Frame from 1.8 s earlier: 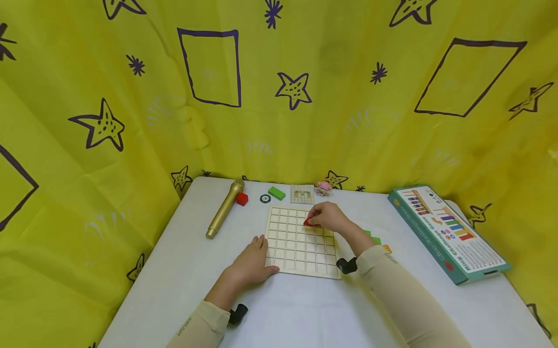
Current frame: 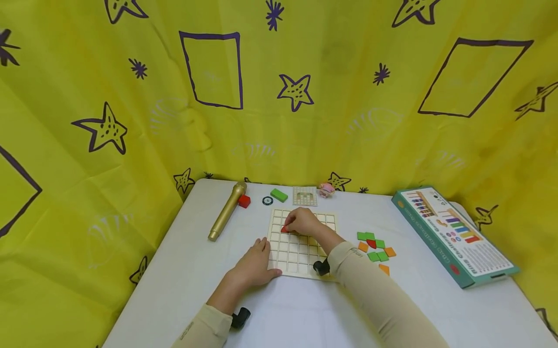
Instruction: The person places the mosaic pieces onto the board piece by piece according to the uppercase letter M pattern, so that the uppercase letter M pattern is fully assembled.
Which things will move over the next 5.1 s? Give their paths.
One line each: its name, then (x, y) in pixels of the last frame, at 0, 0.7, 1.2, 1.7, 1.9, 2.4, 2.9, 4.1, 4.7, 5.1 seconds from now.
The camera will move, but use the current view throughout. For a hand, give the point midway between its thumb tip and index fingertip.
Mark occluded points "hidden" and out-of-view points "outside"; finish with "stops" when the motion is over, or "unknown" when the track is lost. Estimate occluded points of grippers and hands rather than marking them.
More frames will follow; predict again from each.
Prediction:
right hand: (290, 229) (289, 229) (299, 224) (315, 226) (323, 227) (343, 229) (359, 232) (377, 258) (380, 257) (376, 251)

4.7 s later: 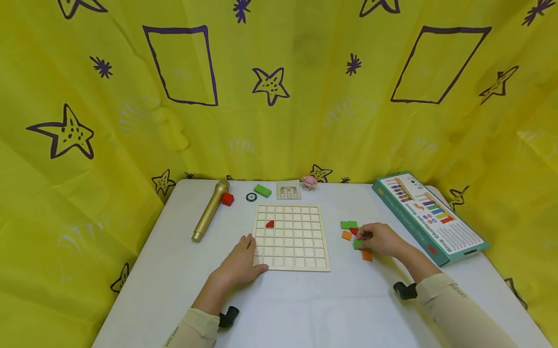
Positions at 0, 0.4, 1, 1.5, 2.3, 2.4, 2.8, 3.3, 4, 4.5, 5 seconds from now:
green square mosaic tile: (357, 244) (353, 238) (336, 226) (318, 220) (293, 219) (290, 219) (282, 221) (278, 224) stops
right hand: (362, 245) (359, 239) (339, 226) (321, 219) (296, 218) (294, 218) (286, 219) (282, 223) (282, 225) (298, 218) (326, 214)

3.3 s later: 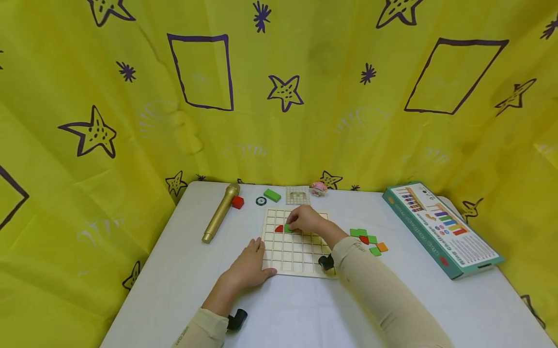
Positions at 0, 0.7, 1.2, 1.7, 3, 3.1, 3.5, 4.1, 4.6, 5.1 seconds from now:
right hand: (292, 227) (292, 229) (307, 223) (336, 220) (380, 236) (379, 237) (378, 239) (377, 240) (378, 240) (386, 247)

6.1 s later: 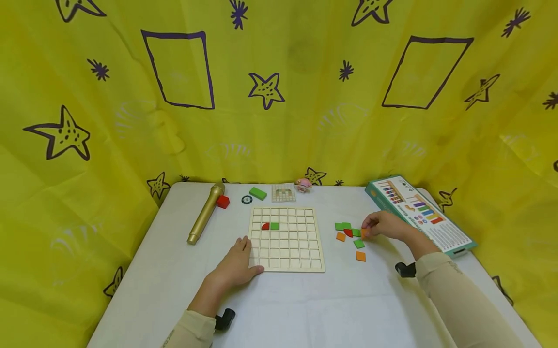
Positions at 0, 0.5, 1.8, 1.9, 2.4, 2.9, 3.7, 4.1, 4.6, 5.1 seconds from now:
orange square mosaic tile: (365, 232) (344, 220) (297, 219) (295, 220) (287, 224) stops
right hand: (368, 232) (348, 218) (302, 218) (300, 219) (291, 222) (288, 225) (289, 227) (289, 227) (296, 225) (313, 219)

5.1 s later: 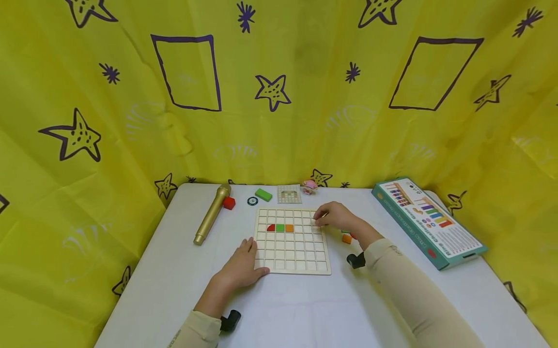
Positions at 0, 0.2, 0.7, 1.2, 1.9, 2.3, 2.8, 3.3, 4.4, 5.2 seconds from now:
green square mosaic tile: (363, 235) (363, 235) (363, 235) (363, 235) (363, 235) (362, 234) (363, 235) (363, 234) (348, 221) (323, 219)
right hand: (319, 221) (326, 220) (344, 222) (359, 226) (368, 235) (367, 236) (367, 236) (369, 235) (353, 220) (329, 217)

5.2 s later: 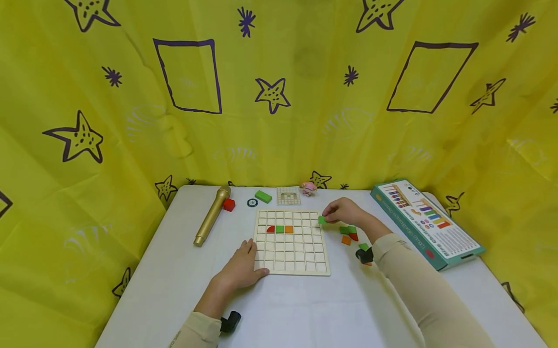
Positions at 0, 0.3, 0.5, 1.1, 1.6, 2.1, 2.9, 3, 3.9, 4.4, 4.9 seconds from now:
green square mosaic tile: (323, 220) (315, 221) (310, 221) (300, 227) stops
right hand: (328, 218) (321, 219) (316, 220) (305, 225) (303, 227) (303, 230) (312, 226) (315, 225) (349, 228) (359, 234) (359, 238)

